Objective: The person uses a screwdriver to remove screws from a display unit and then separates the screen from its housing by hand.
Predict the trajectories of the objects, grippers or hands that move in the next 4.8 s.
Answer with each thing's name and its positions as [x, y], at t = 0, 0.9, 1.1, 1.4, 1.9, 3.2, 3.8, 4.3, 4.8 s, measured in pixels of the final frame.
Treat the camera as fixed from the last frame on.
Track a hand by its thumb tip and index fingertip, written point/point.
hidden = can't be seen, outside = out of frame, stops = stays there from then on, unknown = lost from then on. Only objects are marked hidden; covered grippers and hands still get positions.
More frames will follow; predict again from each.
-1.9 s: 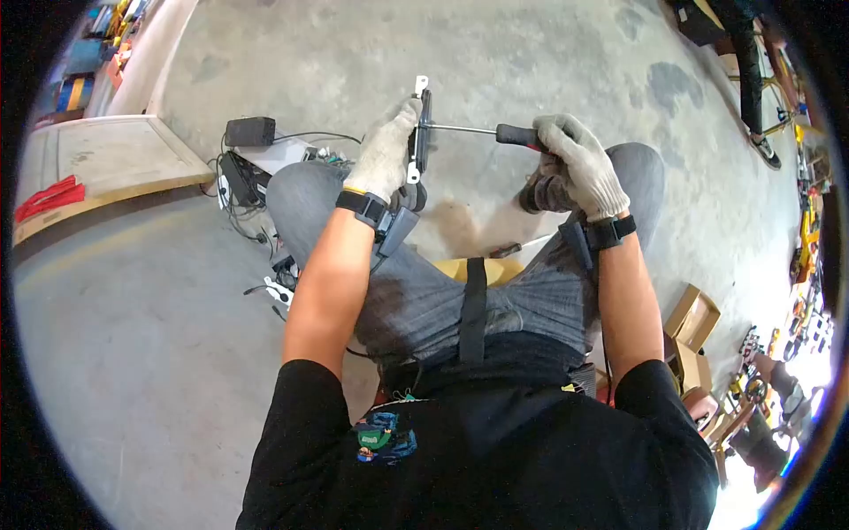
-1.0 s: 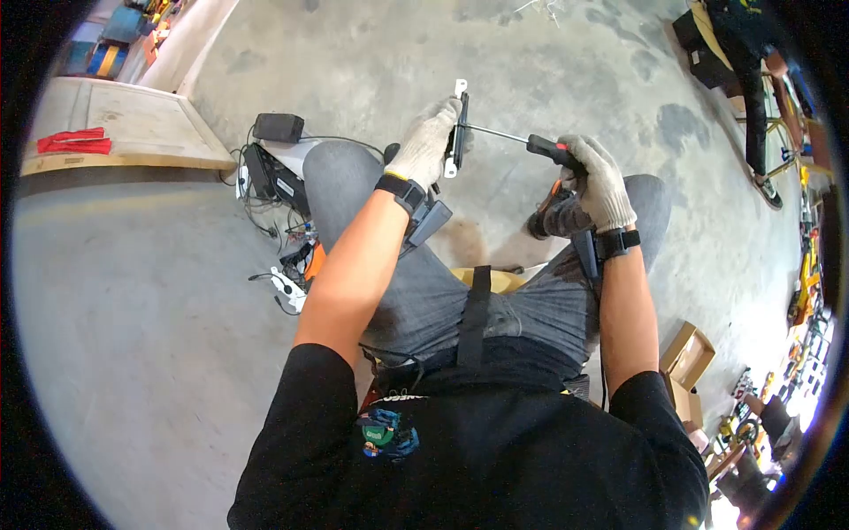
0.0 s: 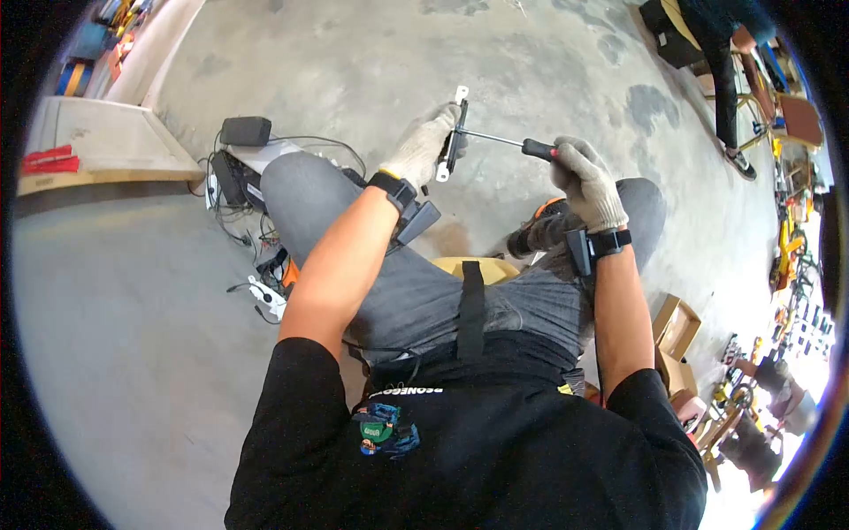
black and red screwdriver: [529, 147] [518, 148] [517, 150] [511, 143] stops
black display unit with metal bracket: [454, 134] [440, 135] stops
left hand: [455, 107]/[463, 111] [437, 107]/[447, 113] [436, 105]/[446, 111] [431, 107]/[441, 118] [433, 105]/[444, 117] [435, 104]/[444, 114] stops
right hand: [567, 144]/[557, 140] [566, 146]/[548, 148] [558, 147]/[540, 160] [545, 145]/[538, 136] [554, 140]/[543, 138] [554, 137]/[540, 142] [562, 133]/[549, 131] [562, 132]/[547, 129] [559, 133]/[541, 132]

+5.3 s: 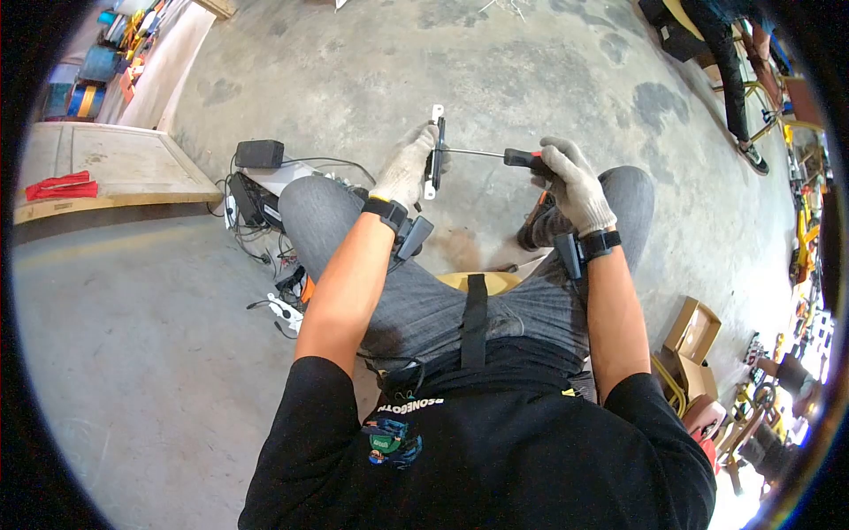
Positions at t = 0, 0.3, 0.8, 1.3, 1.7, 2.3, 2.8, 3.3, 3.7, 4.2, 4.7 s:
black and red screwdriver: [511, 158] [511, 157] [511, 157] [511, 155] [510, 158] [508, 161] [510, 163] [510, 161] [512, 159] [532, 138] [507, 160]
black display unit with metal bracket: [435, 152] [436, 152] [435, 150] [435, 149] [435, 149] [433, 149] [435, 149] [435, 149] [432, 152] [453, 159] [477, 182]
left hand: [432, 126]/[441, 129] [430, 123]/[439, 127] [431, 124]/[440, 126] [430, 125]/[440, 129] [430, 123]/[438, 124] [429, 122]/[436, 125] [432, 124]/[436, 125] [432, 123]/[439, 125] [432, 126]/[427, 124] [453, 138]/[456, 134] [482, 163]/[489, 158]
right hand: [558, 142]/[546, 140] [554, 144]/[541, 147] [550, 150]/[543, 142] [552, 146]/[543, 141] [550, 146]/[542, 139] [546, 155]/[536, 149] [544, 157]/[534, 154] [542, 157]/[534, 155] [549, 152]/[539, 150] [530, 162]/[520, 156] [487, 185]/[490, 168]

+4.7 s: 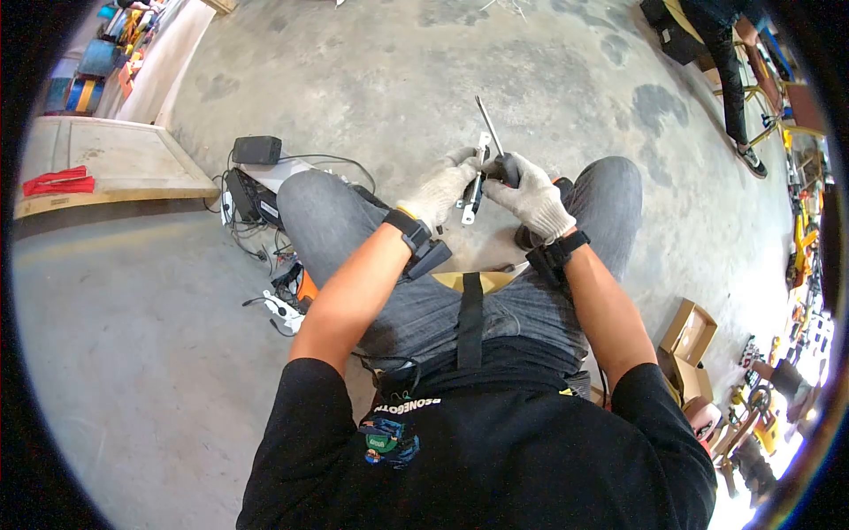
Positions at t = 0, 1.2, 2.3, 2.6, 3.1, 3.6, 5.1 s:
black and red screwdriver: [505, 160] [505, 160] [497, 166] [501, 164] [506, 159] [522, 144] [508, 167]
black display unit with metal bracket: [475, 182] [483, 189] [457, 153] [452, 147] [448, 141] [443, 136] [434, 130]
left hand: [480, 163]/[487, 158] [490, 167]/[482, 163] [456, 137]/[463, 139] [441, 129]/[455, 137] [435, 128]/[450, 127] [429, 122]/[445, 124] [417, 111]/[435, 117]
right hand: [485, 185]/[488, 168] [492, 184]/[498, 170] [496, 193]/[497, 177] [495, 192]/[500, 181] [497, 183]/[502, 174] [520, 167]/[527, 148] [553, 150]/[535, 170]

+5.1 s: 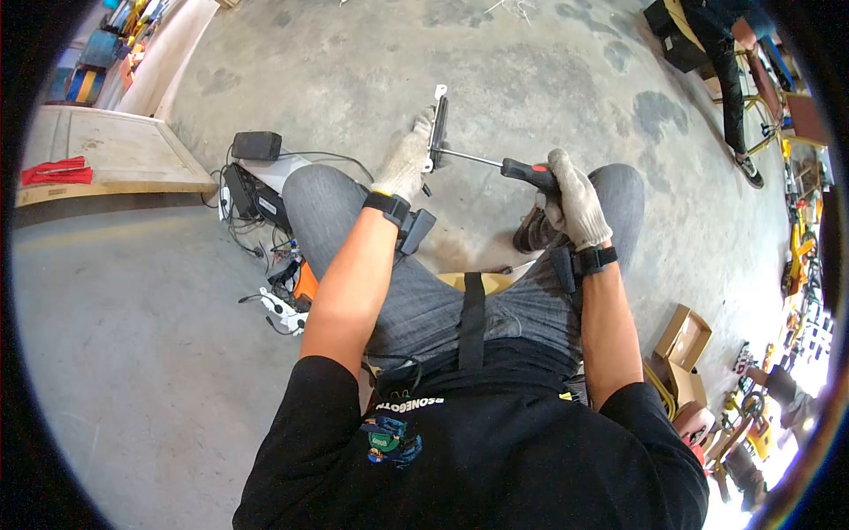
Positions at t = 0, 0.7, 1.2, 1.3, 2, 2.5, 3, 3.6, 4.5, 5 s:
right hand: [556, 153]/[537, 173] [545, 167]/[539, 162] [547, 161]/[538, 156] [558, 152]/[547, 147] [543, 172]/[539, 165] [549, 161]/[538, 164] [552, 159]/[543, 152] [558, 155]/[550, 142] [559, 152]/[549, 143] [558, 156]/[546, 149]

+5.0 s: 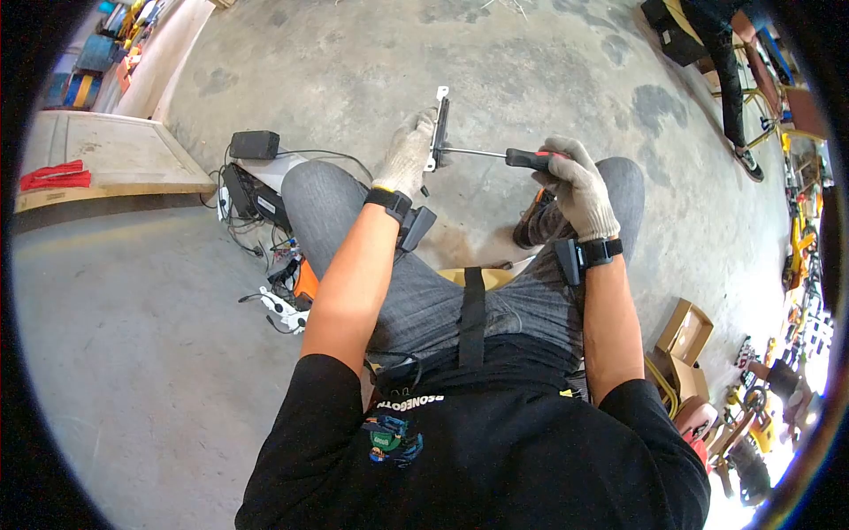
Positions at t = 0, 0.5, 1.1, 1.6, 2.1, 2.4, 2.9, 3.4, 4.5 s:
right hand: [558, 149]/[545, 143] [555, 146]/[544, 143] [542, 163]/[536, 160] [544, 161]/[538, 161] [542, 159]/[537, 162] [551, 154]/[543, 145] stops

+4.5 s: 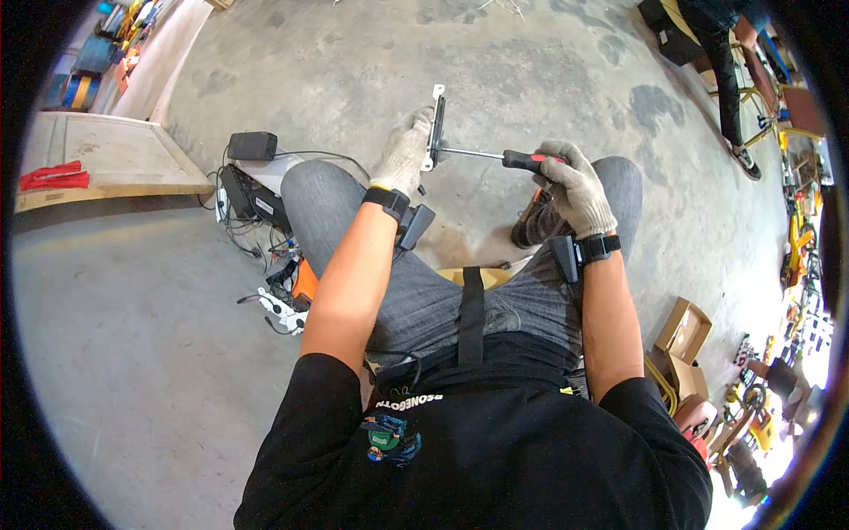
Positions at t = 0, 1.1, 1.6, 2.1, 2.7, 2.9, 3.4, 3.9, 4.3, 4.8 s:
black and red screwdriver: [511, 159] [518, 158] [520, 159] [544, 130] [533, 145] [539, 143] [535, 148] [521, 153] [524, 149] [535, 137]
black display unit with metal bracket: [436, 127] [435, 128] [432, 127] [467, 141] [489, 179] [490, 165] [490, 147] [457, 140] [438, 135] [444, 138]
left hand: [423, 111]/[437, 116] [425, 110]/[434, 114] [421, 113]/[433, 116] [451, 122]/[476, 129] [478, 163]/[502, 174] [465, 131]/[488, 144] [482, 129]/[492, 120] [433, 93]/[458, 100] [409, 94]/[443, 97] [432, 102]/[457, 106]
right hand: [547, 158]/[542, 147] [557, 151]/[551, 144] [558, 149]/[552, 145] [552, 152]/[542, 138] [523, 169]/[519, 160] [525, 167]/[522, 159] [519, 171]/[512, 159] [515, 169]/[512, 172] [543, 164]/[544, 146] [570, 147]/[558, 140]

